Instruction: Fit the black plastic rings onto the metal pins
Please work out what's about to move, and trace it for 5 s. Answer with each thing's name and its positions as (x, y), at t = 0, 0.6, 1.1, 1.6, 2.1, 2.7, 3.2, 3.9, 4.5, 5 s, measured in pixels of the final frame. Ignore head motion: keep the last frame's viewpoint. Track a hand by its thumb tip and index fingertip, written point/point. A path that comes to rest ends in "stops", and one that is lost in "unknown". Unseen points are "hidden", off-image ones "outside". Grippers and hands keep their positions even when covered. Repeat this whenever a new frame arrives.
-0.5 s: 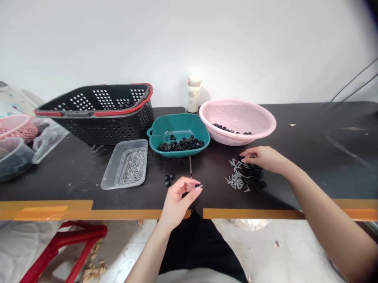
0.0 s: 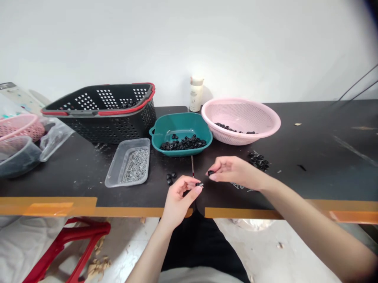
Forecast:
black plastic ring with metal pin: (199, 185) (195, 182) (197, 183) (195, 183) (196, 184) (195, 188) (195, 195) (195, 188) (198, 191) (197, 192)
black plastic ring: (211, 173) (199, 181) (201, 183) (198, 181) (198, 183) (197, 187) (198, 194) (197, 187) (200, 191) (199, 192)
left hand: (201, 187)/(199, 184) (196, 184)/(194, 182) (198, 185)/(196, 183) (195, 184)/(192, 183) (198, 184)/(193, 187) (202, 192)/(185, 184) (208, 197)/(199, 193) (202, 189)/(201, 181) (202, 192)/(203, 178) (199, 192)/(205, 186)
right hand: (211, 180)/(214, 174) (197, 192)/(194, 180) (197, 193)/(201, 185) (201, 189)/(197, 172) (198, 192)/(196, 182) (198, 191)/(192, 189) (199, 197)/(198, 204) (202, 189)/(199, 185) (204, 191)/(203, 197) (201, 192)/(200, 201)

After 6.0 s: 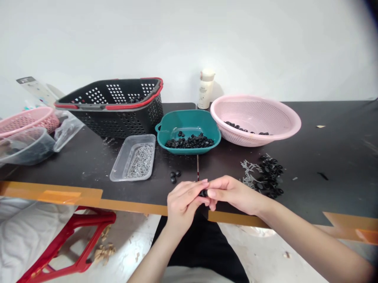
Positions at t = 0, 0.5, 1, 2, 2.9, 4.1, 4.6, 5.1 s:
black plastic ring with metal pin: (203, 193) (204, 194) (202, 190) (183, 192) (183, 185) hidden hidden hidden
black plastic ring: (204, 193) (205, 194) (203, 189) (184, 193) (184, 185) hidden hidden hidden
black plastic ring: hidden hidden hidden hidden (195, 134) (203, 194) (201, 194) (203, 191)
small metal pin: hidden hidden hidden hidden hidden (216, 178) (203, 193) (205, 190)
black plastic ring: hidden hidden hidden (268, 179) (216, 190) hidden hidden hidden
left hand: (205, 193)/(212, 187) (205, 193)/(214, 188) (205, 191)/(210, 182) (183, 194)/(183, 190) (199, 138)/(198, 134) (211, 201)/(207, 196) (213, 203)/(203, 198) (206, 194)/(213, 190)
right hand: (206, 193)/(206, 204) (206, 195)/(213, 209) (205, 191)/(207, 203) (253, 183)/(249, 177) (213, 193)/(210, 190) (217, 179)/(210, 174) (207, 191)/(202, 195) (209, 191)/(204, 194)

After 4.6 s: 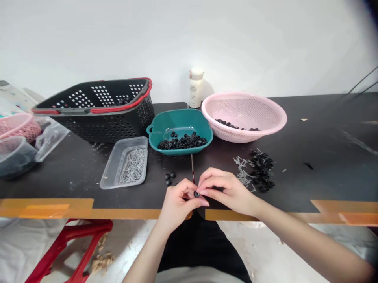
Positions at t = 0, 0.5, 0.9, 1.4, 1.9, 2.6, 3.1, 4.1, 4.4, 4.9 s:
black plastic ring: (196, 194) (198, 191) (199, 189) (194, 182) (198, 188) (199, 189) (199, 189) (198, 190) (196, 194) (199, 193)
small metal pin: (198, 193) (201, 190) (202, 189) (196, 182) (200, 186) (200, 188) hidden hidden hidden hidden
black plastic ring: hidden hidden hidden (211, 187) (205, 186) (203, 190) (202, 188) (201, 190) (198, 193) (202, 193)
left hand: (208, 202)/(199, 198) (202, 194)/(208, 189) (203, 193)/(207, 183) (195, 186)/(195, 166) (202, 193)/(197, 188) (204, 195)/(198, 192) (203, 195)/(197, 191) (206, 197)/(197, 190) (209, 203)/(199, 189) (207, 200)/(205, 187)
right hand: (202, 191)/(197, 195) (204, 191)/(199, 194) (213, 186)/(204, 172) (211, 192)/(206, 187) (208, 193)/(199, 177) (205, 197)/(204, 185) (206, 195)/(209, 185) (205, 196)/(211, 189) (203, 200)/(205, 189) (204, 195)/(208, 186)

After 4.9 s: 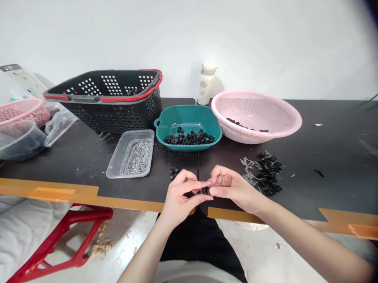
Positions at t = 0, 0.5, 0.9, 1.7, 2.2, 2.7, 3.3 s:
left hand: (212, 198)/(211, 184) (207, 191)/(204, 188) (208, 191)/(205, 186) (208, 190)/(211, 183) (211, 191)/(211, 181) (212, 193)/(212, 184) (210, 192)/(212, 186)
right hand: (210, 192)/(214, 184) (206, 191)/(200, 185) (206, 187)/(199, 191) (208, 187)/(205, 190) (207, 187)/(209, 197) (206, 189)/(212, 202) (207, 190)/(210, 201)

